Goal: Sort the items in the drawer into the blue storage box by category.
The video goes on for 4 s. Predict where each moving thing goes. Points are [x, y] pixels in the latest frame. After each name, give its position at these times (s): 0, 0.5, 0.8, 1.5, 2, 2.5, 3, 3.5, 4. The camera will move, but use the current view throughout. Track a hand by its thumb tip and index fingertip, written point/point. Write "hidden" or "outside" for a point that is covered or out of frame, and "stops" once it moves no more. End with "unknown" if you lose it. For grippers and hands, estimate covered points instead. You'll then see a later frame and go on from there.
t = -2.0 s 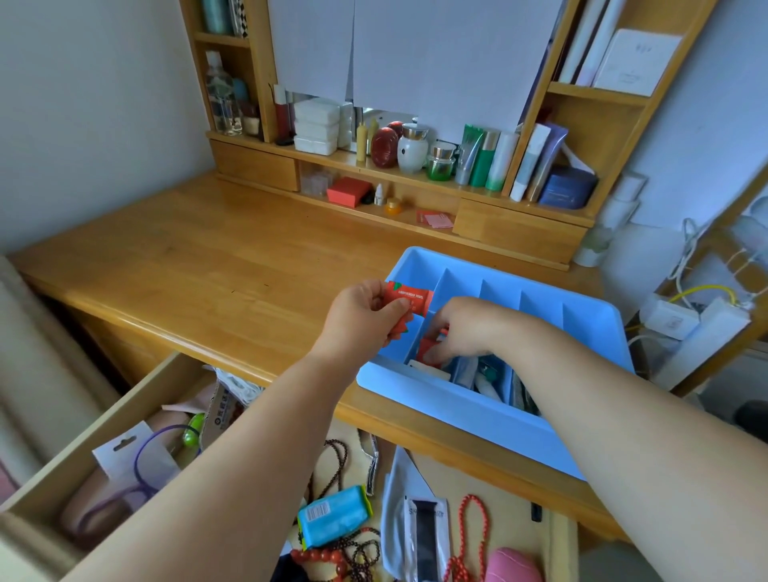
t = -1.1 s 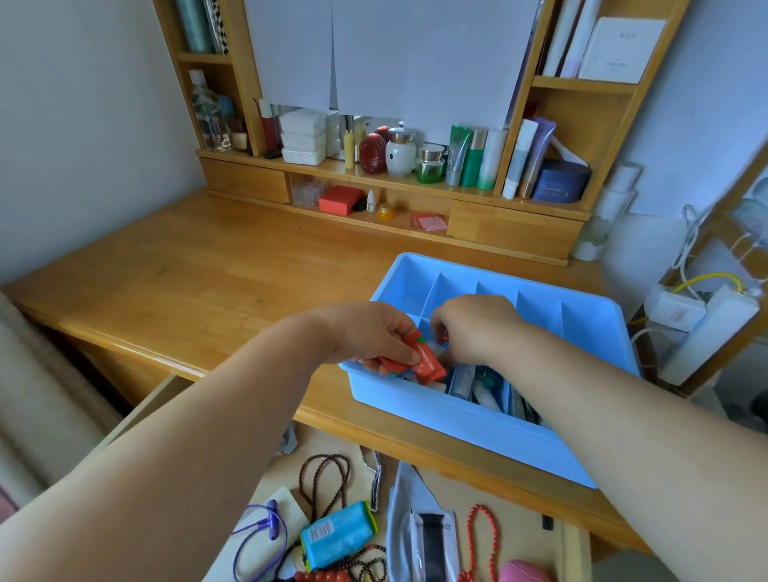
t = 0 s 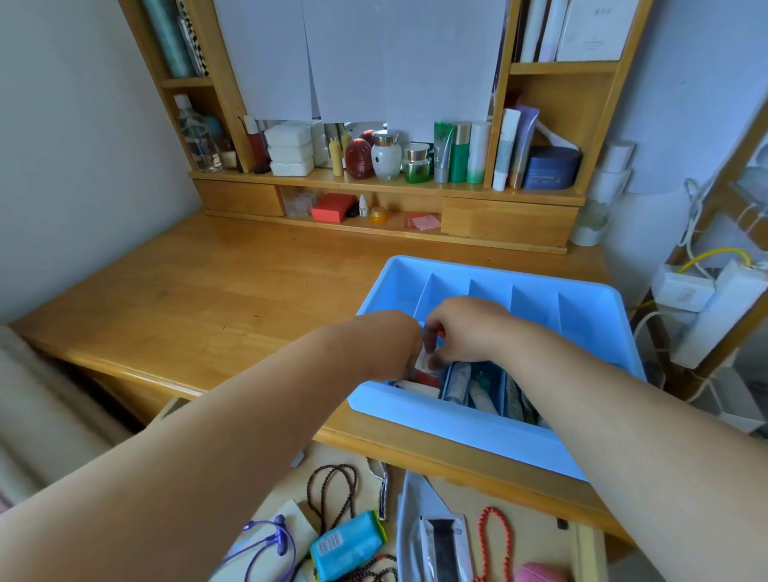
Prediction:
small red packet: [420, 342] [423, 351] [431, 378] hidden hidden [414, 358] hidden hidden hidden
left hand: [407, 363]/[405, 369] [417, 349]/[427, 340] [427, 370]/[438, 374] [392, 319]/[418, 328] [435, 336]/[437, 340] [405, 337]/[412, 345] [413, 358]/[414, 369] [383, 344]/[408, 340] [392, 348]/[429, 342]
right hand: [425, 362]/[426, 352] [424, 363]/[423, 348] [430, 364]/[427, 352] [427, 365]/[426, 348] [430, 368]/[439, 352] [424, 361]/[429, 346] [423, 361]/[426, 343] [420, 342]/[428, 331] [472, 303]/[461, 306]

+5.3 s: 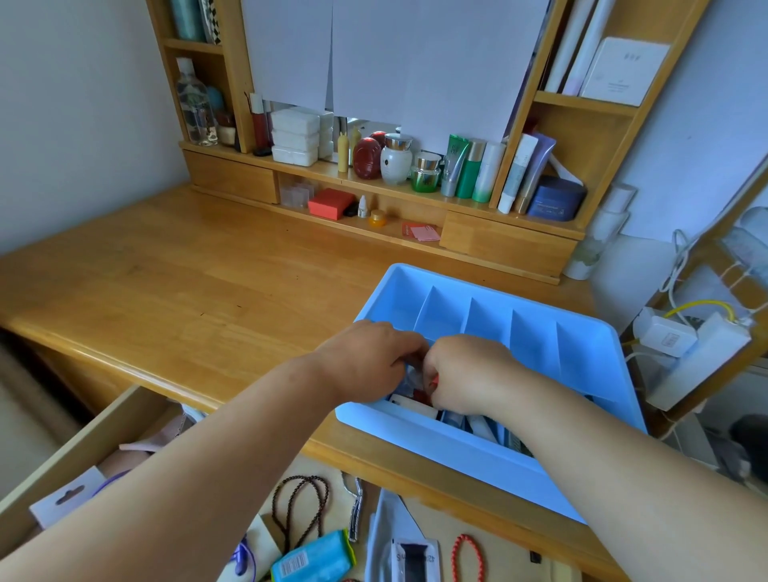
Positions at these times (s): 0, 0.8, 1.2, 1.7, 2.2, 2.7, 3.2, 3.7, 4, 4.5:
small red packet: [432, 383] [468, 354] [435, 356] [462, 355] [488, 353] [450, 327] [434, 382] [412, 388] [411, 387] [424, 395]
round white container: hidden [427, 373] [426, 373] [426, 373] [426, 373] [425, 369] [425, 369] [419, 357] [418, 359] [430, 372]
left hand: [392, 357]/[427, 355] [391, 357]/[422, 352] [382, 353]/[421, 342] [384, 354]/[418, 337] [384, 357]/[425, 346] [453, 331]/[461, 340] [408, 384]/[410, 385] [403, 377]/[408, 379] [395, 354]/[416, 351] [398, 374]/[427, 381]
right hand: [438, 384]/[432, 393] [452, 343]/[442, 354] [418, 353]/[428, 360] [422, 369]/[414, 374] [461, 324]/[448, 323] [449, 294]/[422, 283] [441, 377]/[447, 374] [434, 383]/[419, 391] [422, 379]/[418, 389] [451, 370]/[420, 379]

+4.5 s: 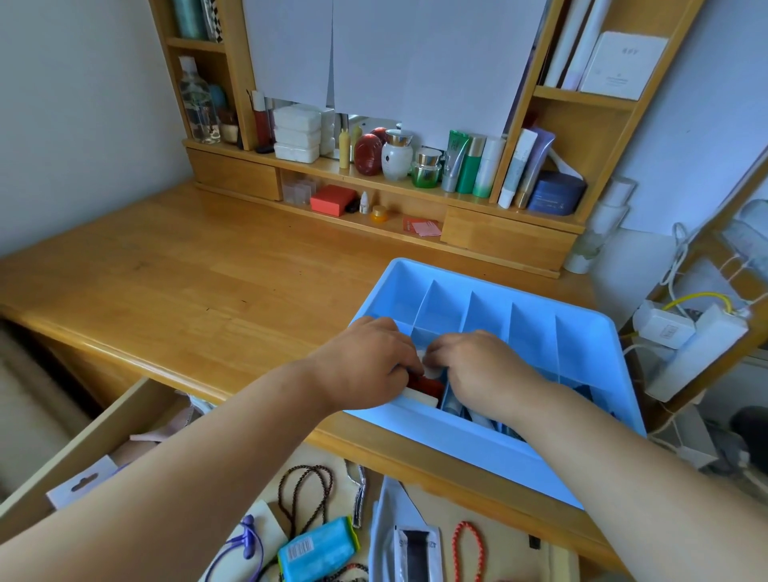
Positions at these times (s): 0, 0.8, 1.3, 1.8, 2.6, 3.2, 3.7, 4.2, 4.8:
teal tissue pack: [318, 550] [318, 550] [327, 547] [376, 522] [426, 365] [422, 353] [424, 361] stops
light blue cloth: [388, 516] [388, 516] [388, 516] [388, 516] [388, 516] [388, 516] [388, 516] [388, 516] [367, 563]
black strap in clear packet: [416, 554] [416, 554] [416, 554] [416, 554] [416, 554] [416, 554] [416, 554] [444, 557] [421, 579]
red bead necklace: [468, 551] [468, 551] [468, 551] [468, 551] [468, 551] [468, 551] [468, 551] [468, 551] outside
left hand: [399, 365]/[428, 372] [276, 448]/[310, 439] [308, 556]/[315, 512] [385, 564]/[362, 515] [419, 395]/[418, 366] [433, 385]/[419, 393] [252, 534]/[266, 503] outside/[210, 538] [228, 577]/[228, 509]
right hand: [451, 361]/[421, 371] [446, 337]/[443, 351] outside [374, 517]/[374, 500] [422, 341]/[430, 324] [427, 367]/[434, 371] outside outside outside

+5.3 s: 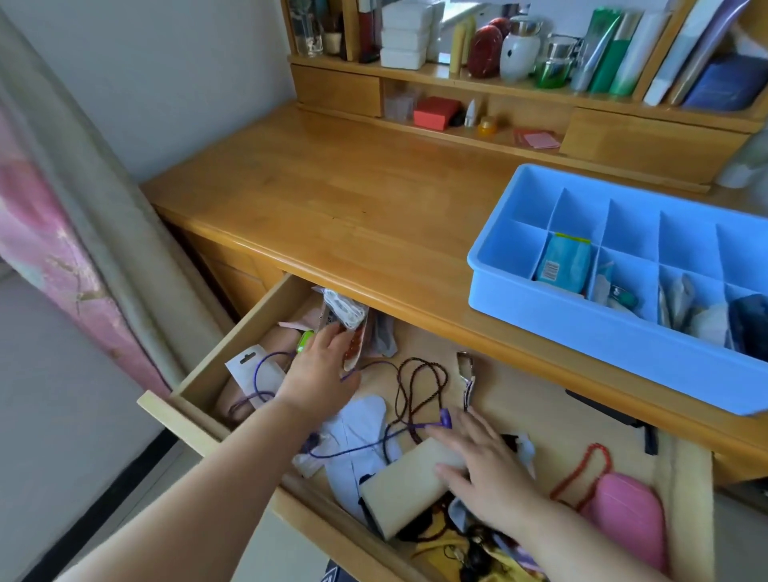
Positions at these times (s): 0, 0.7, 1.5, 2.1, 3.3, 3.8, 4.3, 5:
pink triangular glasses case: hidden hidden hidden hidden [479, 403] [474, 412] [474, 412] [492, 390]
open clamshell glasses case: [344, 336] [377, 399] [375, 420] stops
clear bag of white floss picks: [346, 308] [410, 401] [398, 421] stops
amber bead bracelet: [356, 364] [363, 399] [352, 418] stops
brown windowed box: hidden hidden [540, 447] [530, 446] [525, 487] [523, 497] stops
bright pink glasses case: [626, 522] [626, 522] [626, 522] [626, 522] [626, 522] outside outside [629, 517]
light blue cloth: [492, 476] [495, 513] [495, 513] [495, 513] [495, 513] [495, 513] hidden hidden
red bead necklace: [581, 480] [552, 511] [552, 511] [552, 511] hidden hidden hidden hidden
left hand: [360, 370]/[351, 332] [344, 413]/[385, 416] [344, 358]/[352, 340] [351, 362]/[351, 363] [423, 403]/[411, 401] [335, 452]/[332, 437] [386, 443]/[392, 433] [438, 395]/[462, 363]
right hand: [434, 461]/[424, 417] [574, 419]/[600, 393] [602, 443]/[602, 413] [568, 481]/[557, 469] [526, 442]/[525, 441] [582, 577]/[567, 557] [600, 545]/[581, 505] [521, 449]/[523, 417]

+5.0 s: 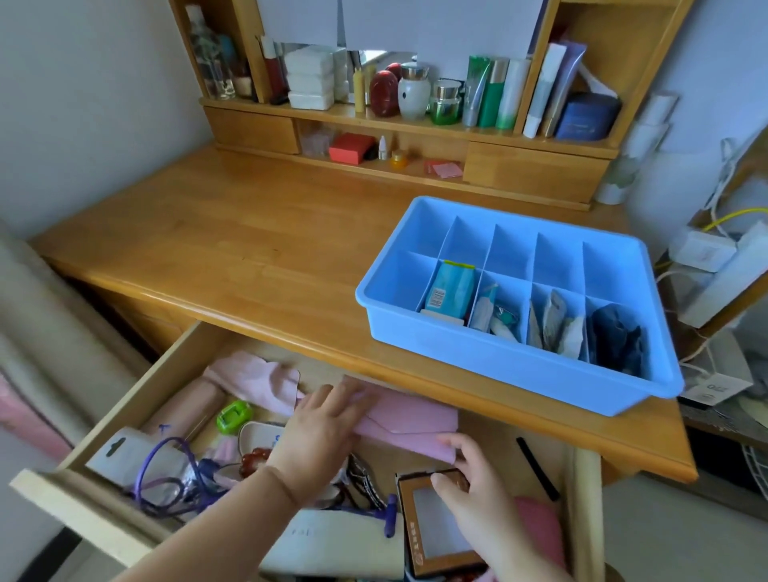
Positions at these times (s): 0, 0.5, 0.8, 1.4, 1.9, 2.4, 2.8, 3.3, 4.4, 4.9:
cream glasses case: [336, 545] [336, 545] [336, 545] [336, 545] [336, 545] [336, 545] [336, 545] [336, 545] [319, 515] [199, 320]
pink triangular glasses case: [402, 419] [252, 391] [199, 280] [246, 255] stops
open clamshell glasses case: [262, 451] [262, 451] [262, 451] [262, 451] [262, 451] [300, 469] [264, 432] [285, 393] [299, 272] [299, 272]
clear bag of white floss picks: [315, 463] [315, 463] [315, 463] [315, 463] [327, 462] [398, 438] hidden hidden [402, 441] [402, 441]
amber bead bracelet: [256, 462] [256, 462] [256, 462] [256, 462] [256, 462] [256, 462] [249, 444] [264, 460] stops
left hand: [350, 431]/[372, 394] [214, 440]/[204, 355] [176, 303]/[163, 307] [257, 408]/[269, 402] [303, 463]/[283, 475] [277, 424]/[290, 407] [209, 433]/[218, 426] [219, 416]/[236, 396] [290, 552]/[307, 479] [170, 365]/[161, 342]
right hand: [431, 475]/[430, 443] [308, 421]/[313, 363] [310, 347]/[314, 308] [348, 478]/[334, 464] [366, 471]/[370, 420] [413, 457]/[420, 453] [305, 439]/[323, 444] [320, 382]/[301, 368] [318, 550]/[324, 472] [343, 478]/[346, 478]

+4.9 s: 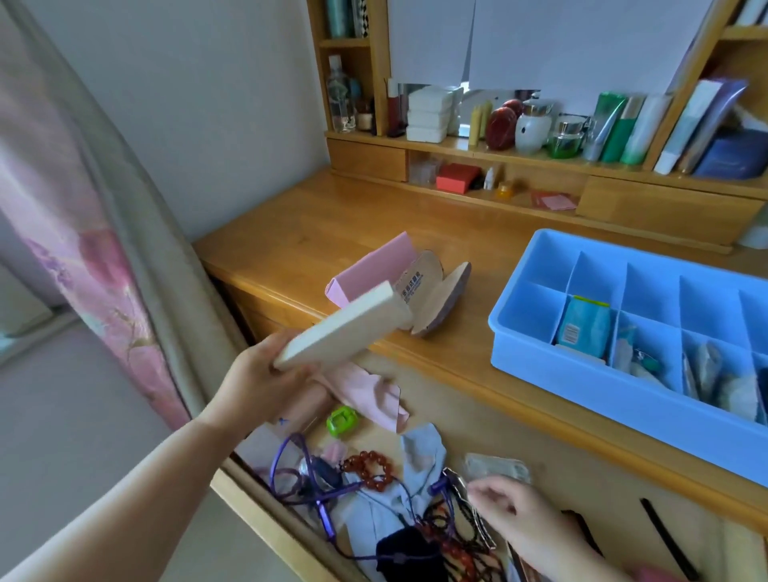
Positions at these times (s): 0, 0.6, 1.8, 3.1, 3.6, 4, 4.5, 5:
cream glasses case: [343, 329] [336, 256] [338, 264] stops
purple neckband earphones: [314, 486] [314, 486] [400, 527] [422, 533] stops
white hang-tag plastic package: [270, 456] [270, 456] [302, 481] [548, 467] [568, 378] [539, 313] [534, 325] [530, 313]
left hand: [314, 366]/[312, 345] [308, 281]/[308, 265] [259, 434]/[274, 415] [513, 397]/[537, 404] [597, 449]/[584, 364] [377, 455]/[390, 432] [397, 476]/[408, 468] outside/[519, 581]
right hand: [460, 502]/[460, 502] outside [455, 516]/[443, 487] [559, 489]/[585, 509] [579, 378]/[578, 394] [562, 280]/[550, 271] [525, 323]/[518, 311] outside/[560, 557]

